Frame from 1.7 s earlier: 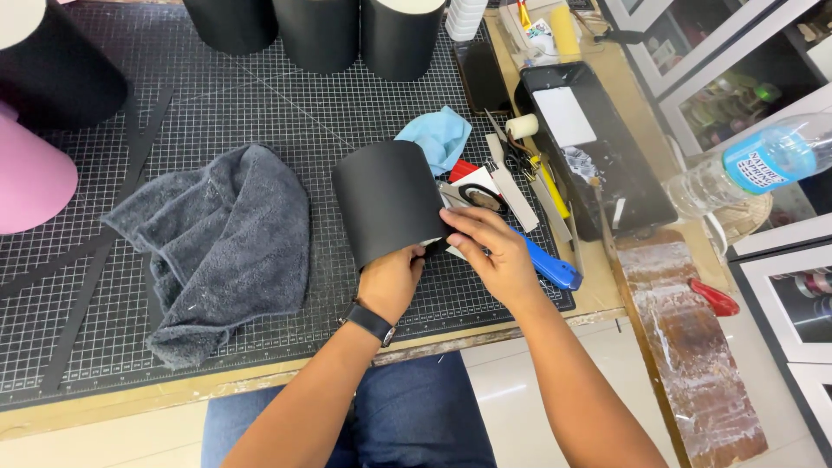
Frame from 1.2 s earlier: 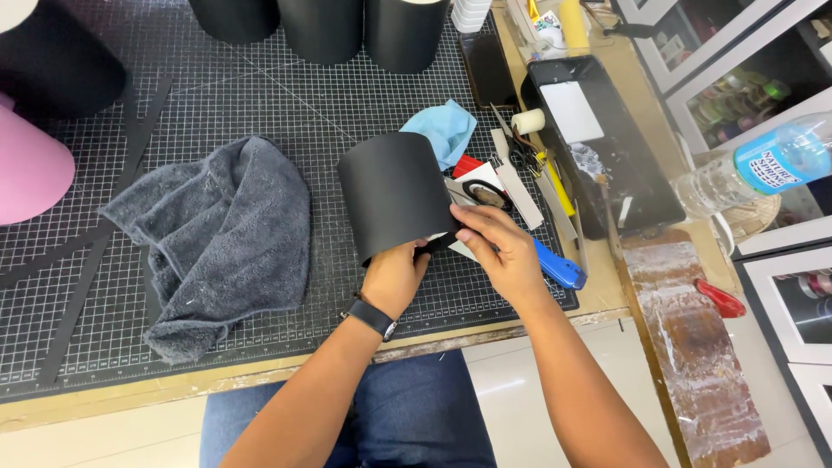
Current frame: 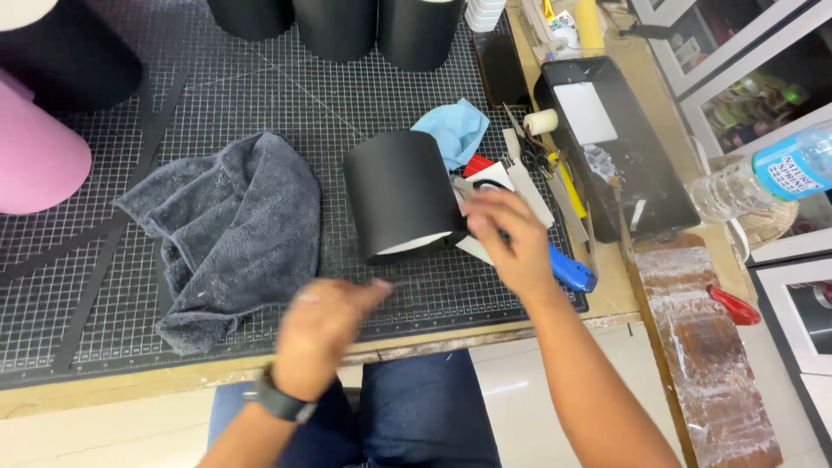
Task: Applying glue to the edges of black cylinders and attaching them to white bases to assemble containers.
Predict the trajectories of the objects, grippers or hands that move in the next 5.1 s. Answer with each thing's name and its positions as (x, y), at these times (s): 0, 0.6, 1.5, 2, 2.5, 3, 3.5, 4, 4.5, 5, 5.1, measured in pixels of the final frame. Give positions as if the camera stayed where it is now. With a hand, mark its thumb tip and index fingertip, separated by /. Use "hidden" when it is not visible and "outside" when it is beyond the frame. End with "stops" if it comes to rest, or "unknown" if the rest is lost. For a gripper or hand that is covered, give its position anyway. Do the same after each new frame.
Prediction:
black cylinder with white lining: (403, 195) (394, 189) (386, 193) (384, 194) (388, 193) (374, 197) (377, 203) (389, 204) (395, 197) (404, 193) (405, 193)
dark gray towel: (229, 235) (102, 249) (268, 262) (284, 262) (267, 266) (126, 245) stops
white bone folder: (476, 250) (476, 250) (476, 250) (476, 250) (476, 250) (476, 250) (479, 250) (477, 278) (446, 264) (448, 263) (452, 259)
left hand: (364, 304)/(384, 287) outside/(9, 284) (395, 265)/(382, 241) (399, 284)/(401, 253) (220, 293)/(246, 297) (227, 180)/(237, 132) (421, 179)/(404, 115) (440, 171)/(413, 111) (449, 172)/(422, 114) (456, 165)/(432, 113) (457, 166)/(435, 116)
right hand: (474, 218)/(462, 208) (375, 151)/(395, 122) (372, 155)/(402, 128) (365, 156)/(396, 128) (371, 155)/(396, 124) (395, 128)/(393, 105) (484, 268)/(497, 250) (478, 310)/(493, 287) (464, 295)/(456, 269) (463, 295)/(464, 284) (468, 288)/(469, 282)

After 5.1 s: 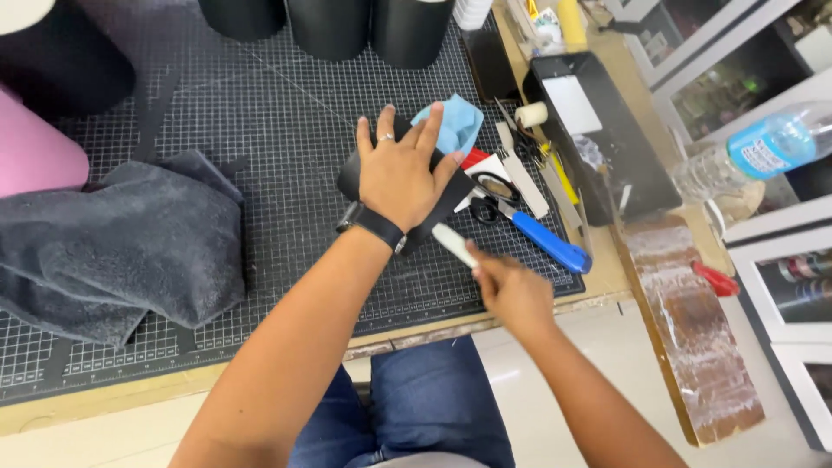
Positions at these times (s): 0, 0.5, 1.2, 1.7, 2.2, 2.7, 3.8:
white bone folder: (456, 246) (465, 241) (473, 230) (470, 230) (465, 238) (483, 214) (469, 222)
right hand: (473, 272)/(473, 267) (482, 269)/(473, 253) (491, 261)/(487, 247) (484, 260)/(479, 247) (478, 265)/(475, 258) (503, 244)/(490, 225) (496, 251)/(480, 231)

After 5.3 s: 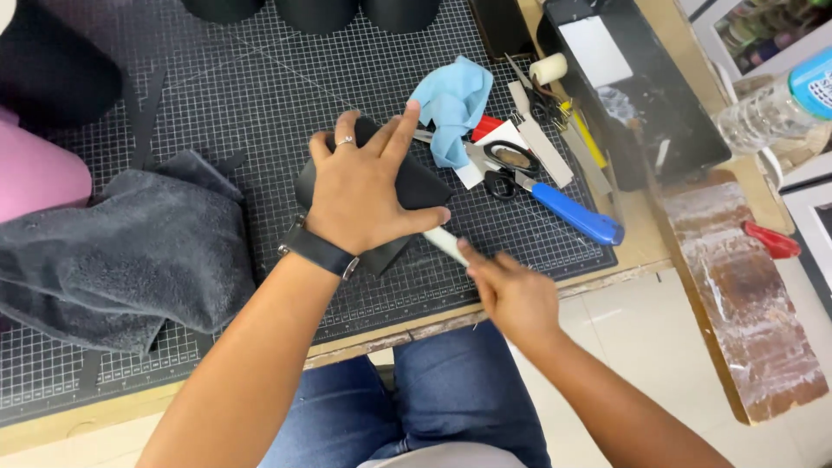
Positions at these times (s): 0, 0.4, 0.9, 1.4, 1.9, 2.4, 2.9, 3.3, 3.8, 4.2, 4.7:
black cylinder with white lining: (374, 192) (374, 192) (373, 191) (375, 190) (376, 190) (372, 196) (339, 205) (342, 223) (349, 230) (332, 229) (332, 229)
white bone folder: (447, 244) (454, 240) (449, 234) (455, 223) (432, 255) (399, 296) (508, 227) (478, 223) (455, 205) (465, 231) (465, 231)
left hand: (448, 217)/(412, 104) (443, 218)/(413, 107) (433, 230)/(398, 114) (439, 220)/(405, 106) (435, 223)/(400, 108) (418, 244)/(379, 125) (313, 192)/(220, 106) (269, 209)/(242, 157) (247, 194)/(259, 172) (188, 245)/(213, 246) (216, 266)/(204, 230)
right hand: (472, 278)/(458, 251) (477, 267)/(467, 246) (471, 265)/(468, 252) (485, 250)/(471, 223) (461, 281)/(448, 255) (422, 321)/(408, 291) (524, 257)/(524, 229) (489, 246)/(490, 218) (476, 228)/(472, 202) (443, 193)/(433, 174) (406, 160)/(396, 164)

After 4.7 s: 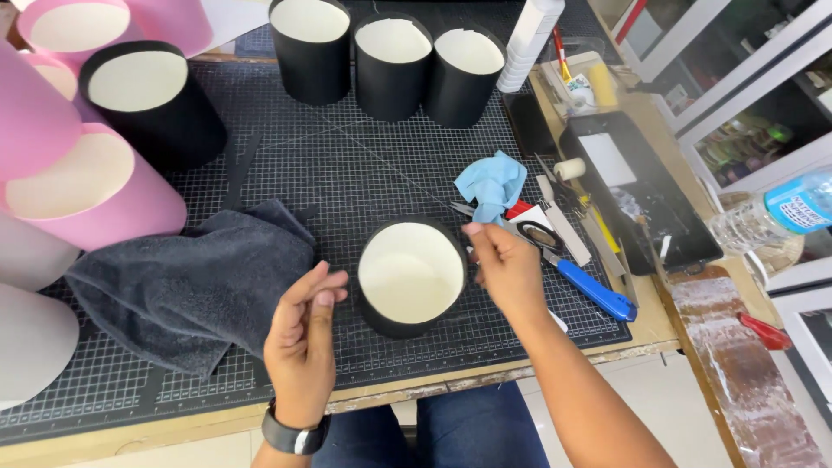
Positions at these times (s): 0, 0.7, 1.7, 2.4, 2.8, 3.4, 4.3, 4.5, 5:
small brown block: (541, 237) hidden (502, 250) (481, 267) (478, 265) (480, 259) (472, 272) stops
left hand: (327, 298)/(323, 268) (410, 281)/(395, 227) (463, 331)/(434, 221) (462, 327)/(432, 219) stops
right hand: (471, 231)/(458, 233) (538, 228)/(539, 225) (492, 258)/(485, 227) (463, 278)/(461, 251) (460, 267)/(461, 239) (472, 267)/(470, 238) (468, 276)/(461, 255) (466, 280)/(461, 256) (472, 279)/(468, 254)

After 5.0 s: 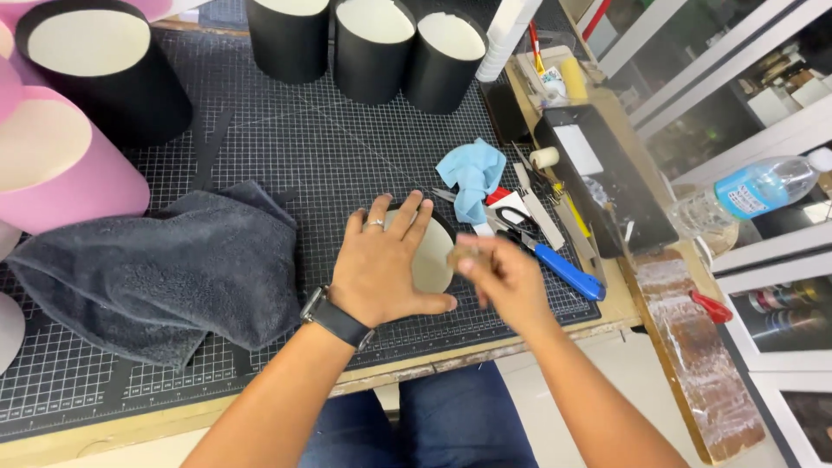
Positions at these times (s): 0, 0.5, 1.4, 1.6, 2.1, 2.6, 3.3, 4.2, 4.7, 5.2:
white bone folder: (489, 260) (489, 260) (489, 260) (489, 260) (489, 260) (489, 260) (489, 260) (489, 260) (503, 271) (518, 257)
small brown block: (465, 257) (467, 252) (472, 223) (484, 230) (453, 218) (474, 215) hidden hidden (477, 230) (477, 230)
left hand: (457, 306)/(425, 207) (457, 306)/(425, 208) (460, 316)/(434, 201) (445, 312)/(422, 177) (458, 299)/(401, 183) (421, 249)/(400, 187) (362, 228)/(386, 204) (361, 295)/(322, 255) (410, 312)/(353, 217) (423, 327)/(391, 225)
right hand: (464, 263)/(458, 239) (461, 255)/(457, 232) (470, 222)/(469, 198) (486, 232)/(490, 201) (447, 221)/(444, 192) (469, 209)/(467, 192) (433, 226)/(430, 213) (457, 232)/(448, 220) (476, 266)/(487, 247) (525, 269)/(520, 266)

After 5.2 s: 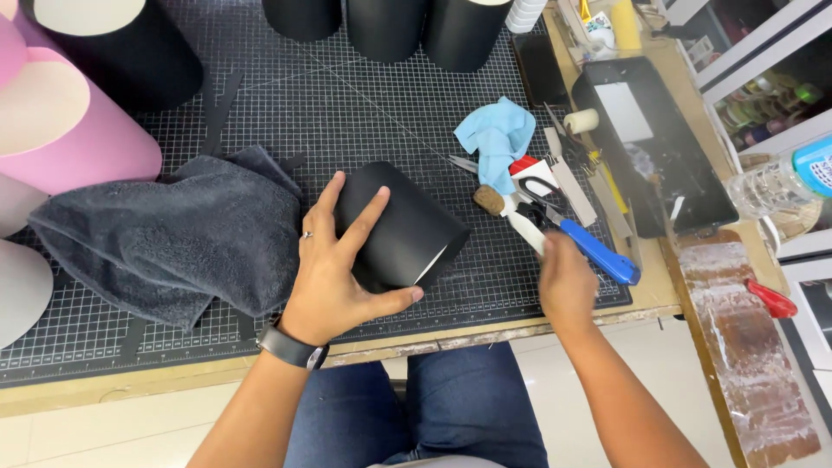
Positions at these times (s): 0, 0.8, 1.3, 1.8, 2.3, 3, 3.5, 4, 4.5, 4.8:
black cylinder with white lining: (397, 227) (396, 229) (395, 230) (394, 223) (397, 268) (425, 233) (424, 233) (421, 221) (430, 219) (430, 218)
white bone folder: (528, 231) (428, 320) (413, 329) (458, 317) (489, 259) (521, 252) (513, 228) (547, 260) (556, 266) (551, 267)
left hand: (420, 302)/(387, 192) (411, 310)/(382, 208) (414, 303)/(382, 206) (414, 291)/(372, 191) (435, 271)/(417, 199) (417, 269)/(403, 172) (421, 251)/(404, 166) (445, 195)/(422, 155) (456, 192)/(435, 157) (457, 190)/(437, 159)
right hand: (548, 245)/(544, 242) (454, 336)/(435, 304) (420, 342)/(407, 307) (451, 313)/(445, 274) (452, 274)/(471, 235) (492, 228)/(487, 232) (475, 237)/(483, 231) (511, 256)/(490, 236) (508, 262)/(491, 248) (505, 265)/(490, 248)

